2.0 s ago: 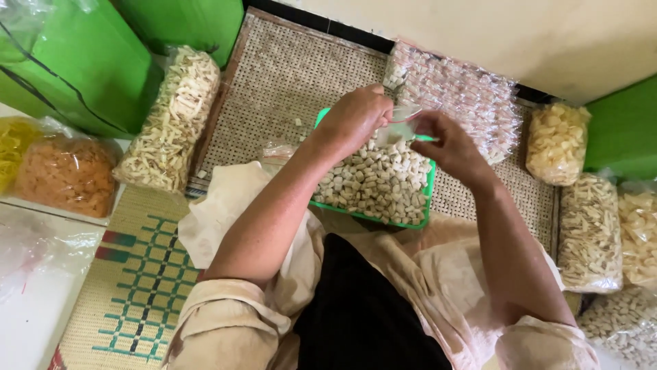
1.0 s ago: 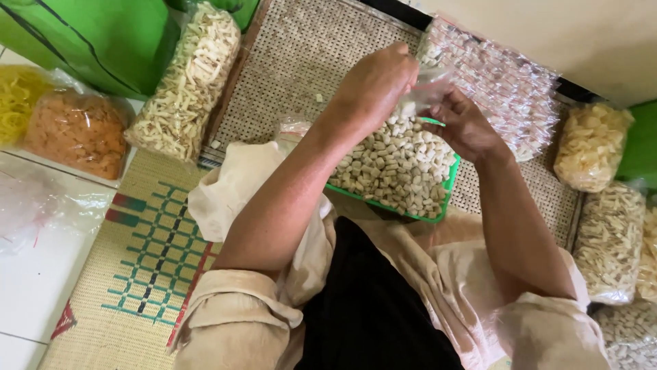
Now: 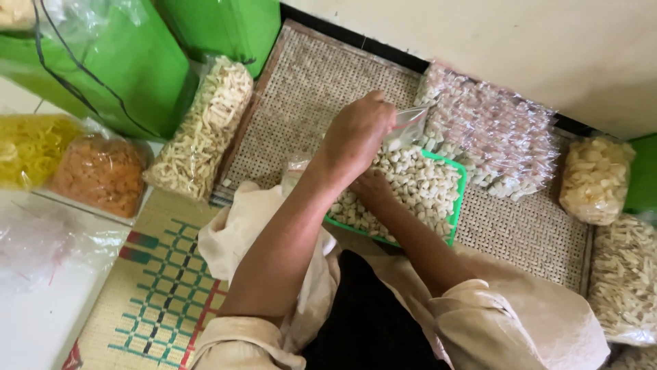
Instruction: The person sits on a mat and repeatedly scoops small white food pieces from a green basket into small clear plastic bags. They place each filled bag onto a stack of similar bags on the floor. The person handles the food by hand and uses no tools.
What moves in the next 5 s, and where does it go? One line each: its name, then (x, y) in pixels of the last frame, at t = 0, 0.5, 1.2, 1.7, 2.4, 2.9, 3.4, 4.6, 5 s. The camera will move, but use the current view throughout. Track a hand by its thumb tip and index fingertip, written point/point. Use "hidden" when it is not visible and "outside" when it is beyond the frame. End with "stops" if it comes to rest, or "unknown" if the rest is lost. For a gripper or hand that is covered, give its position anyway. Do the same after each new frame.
small clear zip bag: (407, 126) (408, 131) (420, 143) (428, 176) (427, 182) (432, 164) (429, 160) (429, 168) (427, 169)
left hand: (386, 128)/(384, 136) (388, 127)/(385, 141) (398, 139)/(400, 146) (409, 171)/(404, 178) (417, 173)/(413, 184) (422, 154)/(418, 157) (423, 150)/(418, 153) (420, 154)/(416, 158) (419, 155)/(417, 160)
right hand: (359, 186)/(353, 184) (370, 193)/(363, 186) (465, 174)/(462, 161) (459, 166)/(456, 157) (449, 173)/(440, 176) (430, 185)/(427, 169) (428, 174)/(420, 167) (416, 189)/(411, 174) (407, 184)/(406, 176)

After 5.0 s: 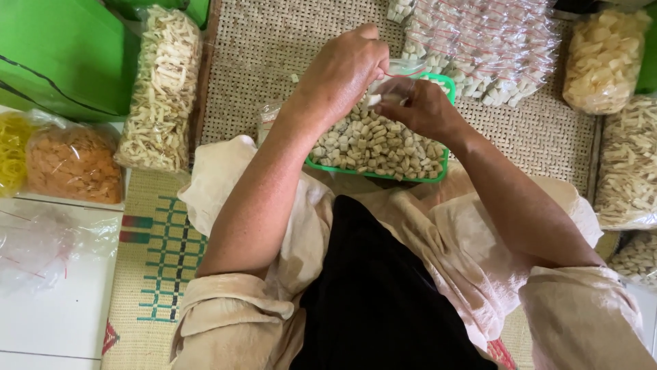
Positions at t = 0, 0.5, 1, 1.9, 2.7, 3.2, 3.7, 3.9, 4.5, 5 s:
small clear zip bag: (394, 85) (385, 73) (383, 71) (378, 73) (382, 70) (382, 70) (385, 68) (386, 74) (386, 92) (387, 93)
white food piece: hidden hidden hidden hidden hidden hidden hidden (436, 41) (395, 71) hidden
left hand: (381, 69)/(379, 76) (367, 61)/(364, 69) (373, 64)/(364, 67) (360, 66)/(358, 71) (367, 70)/(363, 62) (365, 69)/(363, 61) (369, 71)/(368, 62) (370, 74)/(366, 69) (374, 91)/(373, 83) (372, 96)/(375, 78)
right hand: (375, 108)/(375, 100) (376, 132)/(368, 126) (332, 167)/(315, 163) (340, 143)/(337, 144) (358, 127)/(347, 124) (342, 149)/(339, 150) (403, 85)/(400, 79) (442, 47)/(441, 28) (397, 74)/(394, 65) (408, 71)/(394, 83)

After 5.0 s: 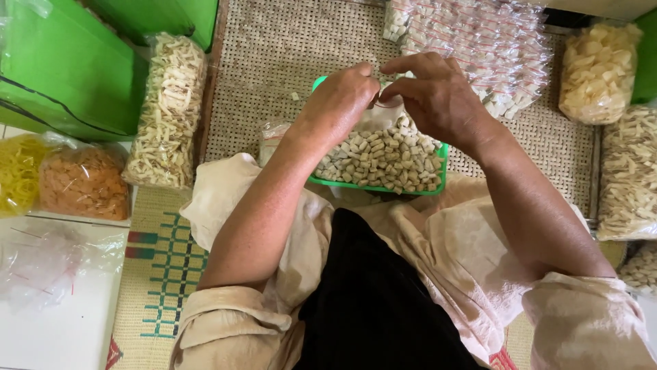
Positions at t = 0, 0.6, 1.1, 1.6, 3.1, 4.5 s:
small clear zip bag: (381, 110) (381, 96) (381, 93) (384, 97) (381, 90) (370, 96)
left hand: (368, 113)/(370, 96) (368, 97)/(368, 90) (366, 94)/(367, 87) (369, 90)/(366, 92) (365, 83)/(367, 83) (353, 83)/(346, 101)
right hand: (399, 90)/(387, 102) (386, 123)/(385, 81) (378, 110)/(380, 79) (379, 106)/(374, 96) (384, 98)/(380, 83) (409, 92)/(411, 78)

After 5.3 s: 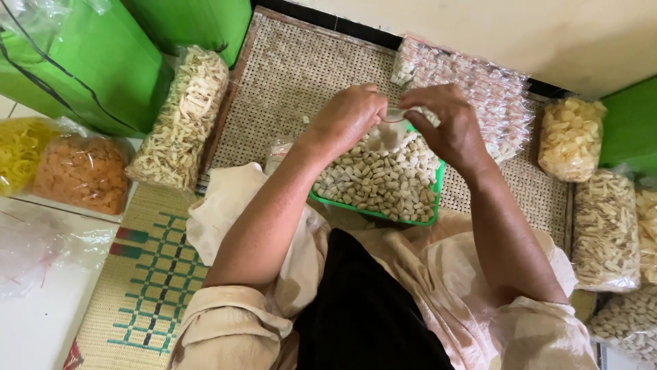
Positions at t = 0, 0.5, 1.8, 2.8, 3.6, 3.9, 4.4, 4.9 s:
white food piece: hidden hidden hidden hidden hidden (408, 167) (435, 99) hidden
left hand: (377, 115)/(374, 127) (383, 115)/(381, 122) (384, 116)/(383, 116) (379, 113)/(379, 116) (375, 120)/(374, 122) (378, 120)/(377, 121) (383, 127)/(384, 124) (384, 127)/(385, 122)
right hand: (405, 115)/(399, 107) (392, 133)/(396, 126) (386, 131)/(382, 123) (421, 128)/(418, 113) (411, 167)/(407, 162) (410, 169)/(407, 165) (436, 105)/(436, 94) (419, 119)/(415, 104)

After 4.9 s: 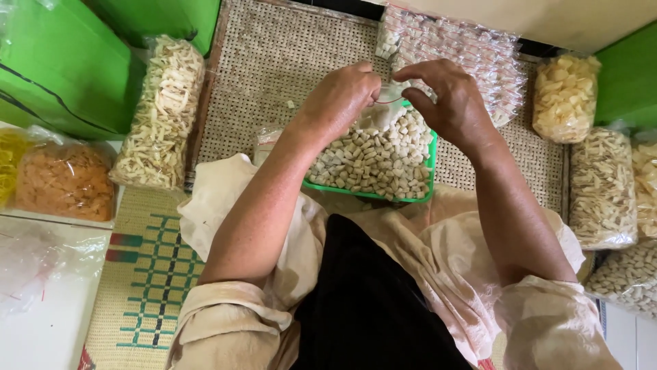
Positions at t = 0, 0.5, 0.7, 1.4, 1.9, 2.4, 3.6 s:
small clear zip bag: (382, 109) (386, 107) (386, 107) (379, 97) (374, 90) (377, 93) (392, 103)
left hand: (370, 104)/(370, 98) (376, 100)/(378, 101) (377, 97)/(375, 103) (365, 87)/(368, 89) (358, 84)/(359, 82) (365, 88)/(364, 90) (379, 99)/(378, 98)
right hand: (404, 92)/(399, 77) (393, 114)/(386, 98) (393, 113)/(384, 99) (388, 121)/(389, 119) (372, 138)/(367, 132) (392, 107)/(389, 106) (416, 78)/(414, 58)

